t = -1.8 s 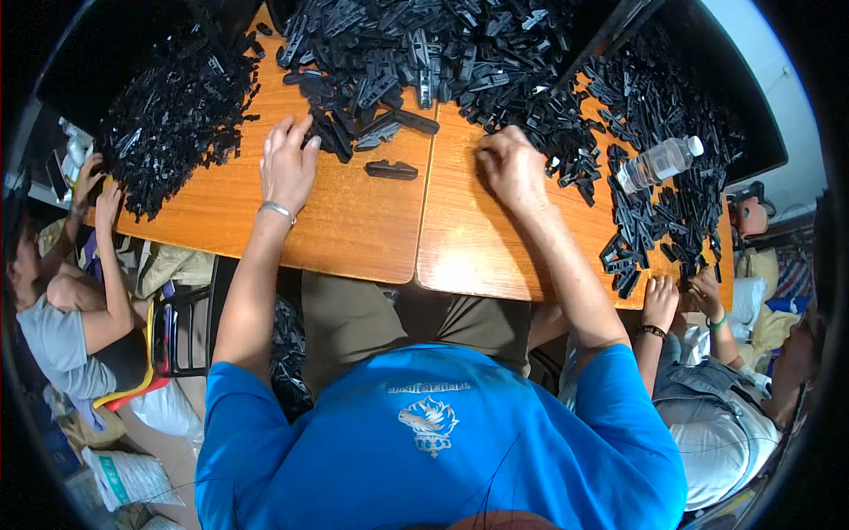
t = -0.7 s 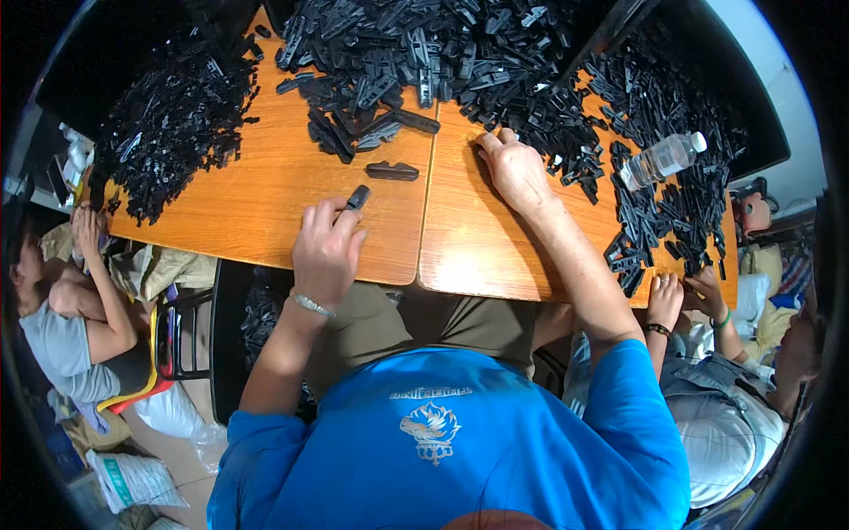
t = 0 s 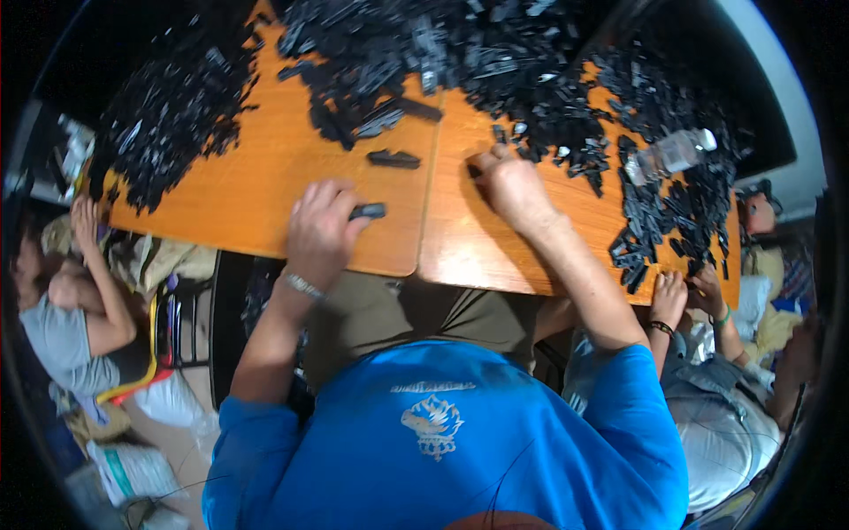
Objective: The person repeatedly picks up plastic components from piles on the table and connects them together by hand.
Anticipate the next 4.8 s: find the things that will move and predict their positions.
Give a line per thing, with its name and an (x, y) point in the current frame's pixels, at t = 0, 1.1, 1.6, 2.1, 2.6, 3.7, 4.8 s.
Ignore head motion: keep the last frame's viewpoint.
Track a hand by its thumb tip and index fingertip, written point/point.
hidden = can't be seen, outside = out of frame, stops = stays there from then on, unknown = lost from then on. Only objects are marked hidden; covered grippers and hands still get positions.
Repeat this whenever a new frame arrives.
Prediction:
long black plastic clip piece: (393, 159) (393, 159) (391, 169) (383, 200) (373, 206) hidden hidden
long black plastic clip piece: (378, 125) (378, 125) (378, 125) (378, 125) (378, 125) (389, 120) (401, 177)
small black plastic clip piece: (499, 134) (499, 134) (480, 153) (462, 172) (400, 196) hidden hidden
left hand: (359, 220)/(355, 203) (248, 263)/(249, 246) (409, 171)/(390, 158) (378, 210)/(368, 193) (365, 216)/(357, 206) (379, 135)/(374, 116) (387, 187)/(384, 171)
right hand: (487, 180)/(481, 171) (431, 175)/(437, 167) (495, 147)/(492, 137) (476, 178)/(469, 167) (409, 207)/(402, 192) (513, 168)/(514, 155) (450, 200)/(443, 182)

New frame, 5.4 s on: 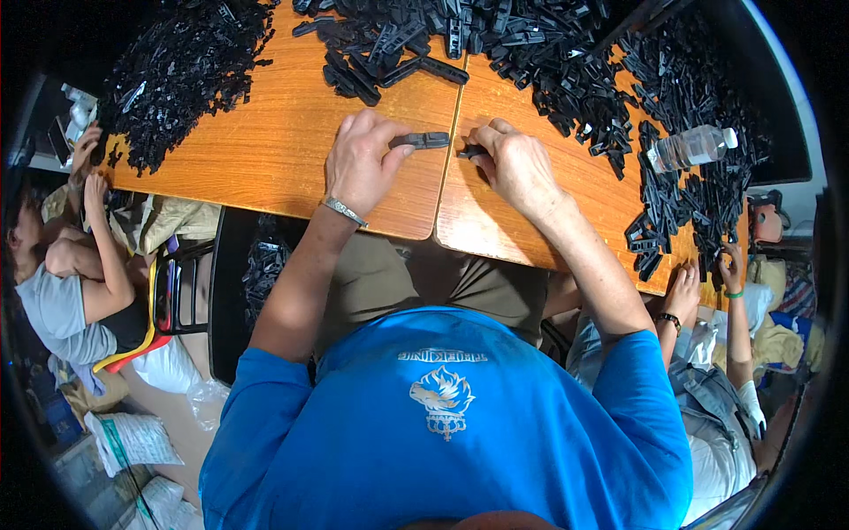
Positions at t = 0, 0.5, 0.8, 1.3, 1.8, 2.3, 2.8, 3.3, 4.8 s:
long black plastic clip piece: hidden hidden hidden hidden hidden (337, 74) (339, 96) (355, 116) (406, 165)
small black plastic clip piece: (471, 151) (442, 171) (447, 135) hidden hidden hidden hidden hidden hidden
small black plastic clip piece: hidden hidden hidden hidden hidden (491, 113) (499, 113) (495, 120) (462, 137)
left hand: (405, 150)/(403, 131) (431, 176)/(425, 173) (407, 142)/(398, 134) (403, 148)/(396, 135) (315, 137)/(320, 109) (347, 106)/(350, 90) (331, 103)/(340, 83) (349, 115)/(350, 93) (391, 175)/(384, 159)
right hand: (485, 160)/(478, 147) (441, 189)/(443, 162) (449, 150)/(451, 132) (427, 145)/(430, 134) (547, 124)/(555, 105) (505, 120)/(512, 110) (499, 125)/(508, 108) (504, 117)/(504, 105) (463, 153)/(469, 138)

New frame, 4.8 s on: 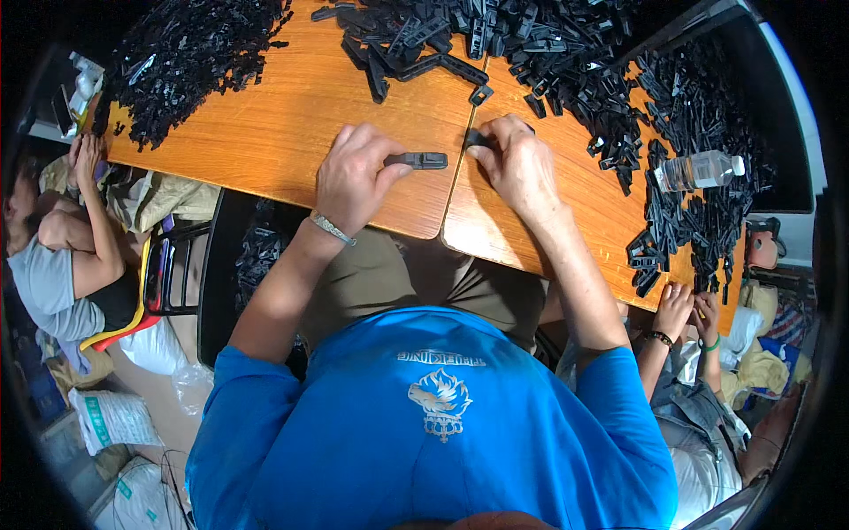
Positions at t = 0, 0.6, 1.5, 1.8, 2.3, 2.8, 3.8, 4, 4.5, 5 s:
long black plastic clip piece: (377, 79) (377, 79) (380, 82) (385, 111) (389, 137) (378, 136) hidden hidden hidden hidden
long black plastic clip piece: (418, 68) (418, 68) (418, 68) (418, 68) (418, 68) (418, 68) (433, 87) (433, 112) (421, 137) (404, 137)
small black plastic clip piece: (480, 95) (480, 95) (473, 118) (471, 124) (423, 132) hidden hidden hidden hidden hidden
small black plastic clip piece: hidden (523, 133) (523, 133) (523, 133) (523, 133) (523, 133) (522, 155) (507, 152) (459, 137) hidden
left hand: (401, 170)/(397, 153) (403, 167)/(397, 154) (380, 73)/(362, 56) (388, 113)/(382, 87) (382, 148)/(380, 130) (375, 145)/(368, 134) (420, 95)/(415, 84) (416, 122)/(411, 110) (407, 147)/(406, 131) (399, 146)/(396, 135)
right hand: (476, 154)/(484, 139) (429, 171)/(430, 154) (492, 101)/(485, 93) (468, 143)/(472, 126) (430, 148)/(432, 129) (398, 146)/(396, 130) (515, 160)/(505, 142) (510, 169)/(498, 147) (456, 146)/(454, 124) (419, 143)/(422, 133)

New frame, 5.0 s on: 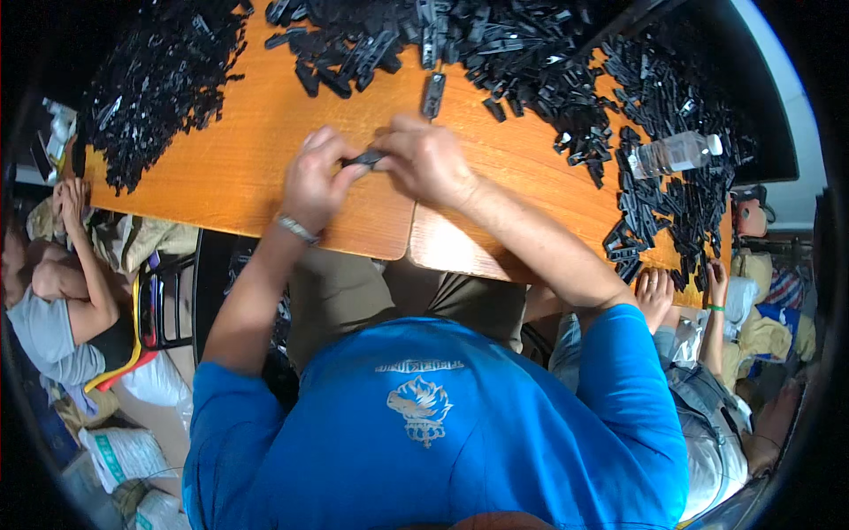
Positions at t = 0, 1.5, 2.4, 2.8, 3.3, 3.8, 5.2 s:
long black plastic clip piece: (432, 95) (371, 154) (340, 176) hidden hidden hidden hidden
long black plastic clip piece: hidden hidden hidden hidden (382, 56) (363, 114) (350, 150)
small black plastic clip piece: (494, 109) (446, 134) hidden hidden hidden hidden hidden
small black plastic clip piece: hidden hidden hidden hidden hidden (439, 135) (382, 142)
left hand: (359, 170)/(354, 159) (376, 154)/(373, 127) (327, 185)/(318, 176) (272, 140)/(270, 121) (373, 66)/(360, 54) (349, 116)/(337, 116) (344, 161)/(338, 146)
right hand: (378, 165)/(380, 154) (457, 146)/(457, 133) (369, 177)/(372, 166) (506, 107)/(518, 93) (460, 141)/(454, 129) (460, 146)/(444, 130) (392, 152)/(385, 132)

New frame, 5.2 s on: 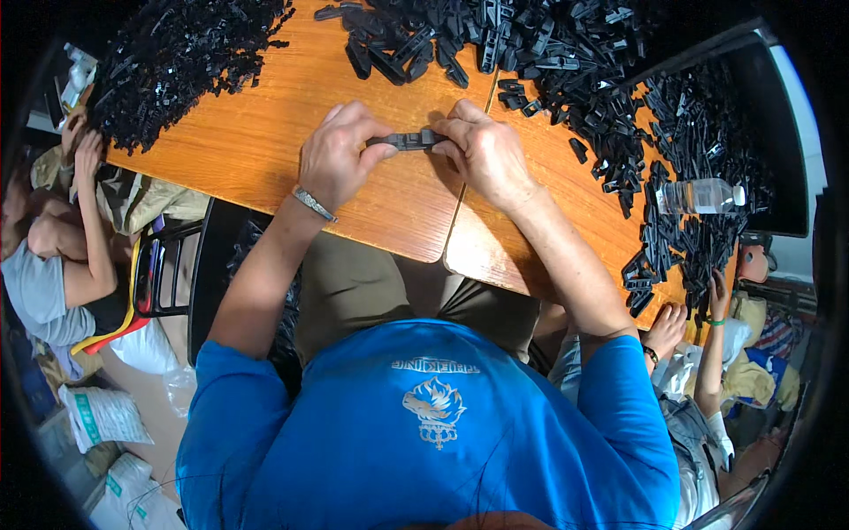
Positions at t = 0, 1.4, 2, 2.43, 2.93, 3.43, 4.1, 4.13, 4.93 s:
long black plastic clip piece: hidden hidden (388, 114) (374, 131) (357, 151) (348, 147) hidden hidden hidden
long black plastic clip piece: hidden hidden (322, 85) (322, 85) (322, 85) (322, 85) (333, 85) (334, 84) (348, 126)
small black plastic clip piece: hidden (507, 94) (475, 130) (460, 143) (401, 139) hidden hidden hidden hidden
small black plastic clip piece: hidden hidden hidden (497, 117) (497, 117) (497, 117) (473, 109) (469, 114) (401, 127)
left hand: (388, 150)/(384, 133) (356, 93)/(367, 73) (384, 127)/(375, 116) (377, 136)/(373, 117) (350, 162)/(343, 144) (351, 158)/(341, 147) (333, 87)/(341, 69) (332, 89)/(339, 72) (344, 139)/(338, 120)
right hand: (439, 150)/(436, 129) (513, 107)/(509, 90) (474, 139)/(477, 119) (467, 156)/(470, 140) (405, 152)/(405, 135) (371, 154)/(368, 143) (471, 121)/(473, 102) (461, 124)/(463, 105) (408, 143)/(412, 125)

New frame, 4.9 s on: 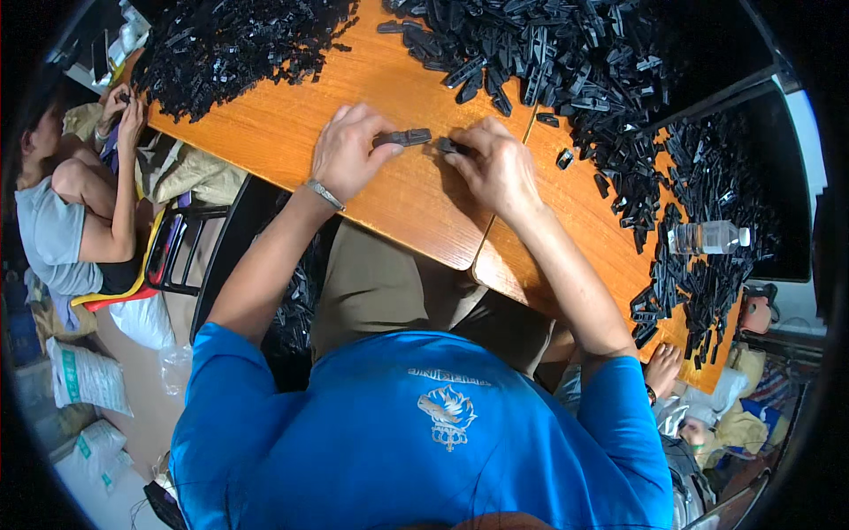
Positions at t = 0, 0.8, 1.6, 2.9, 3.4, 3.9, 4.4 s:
long black plastic clip piece: (405, 136) (337, 183) hidden hidden hidden hidden hidden
long black plastic clip piece: hidden (495, 98) (495, 98) (495, 98) (495, 98) (497, 128) (481, 137)
small black plastic clip piece: (564, 158) (564, 158) (529, 169) hidden hidden hidden hidden
small black plastic clip piece: (547, 119) (547, 119) (547, 119) (547, 119) (539, 134) (532, 151) (520, 166)
left hand: (395, 148)/(392, 130) (306, 186)/(315, 172) (451, 137)/(458, 121) (447, 145)/(448, 135) (409, 118)/(433, 103) (486, 125)/(497, 115) (472, 127)/(469, 124)
right hand: (453, 162)/(459, 146) (427, 183)/(428, 172) (525, 181)/(525, 160) (466, 150)/(470, 138) (543, 128)/(540, 119) (527, 158)/(527, 143) (526, 178)/(524, 166)

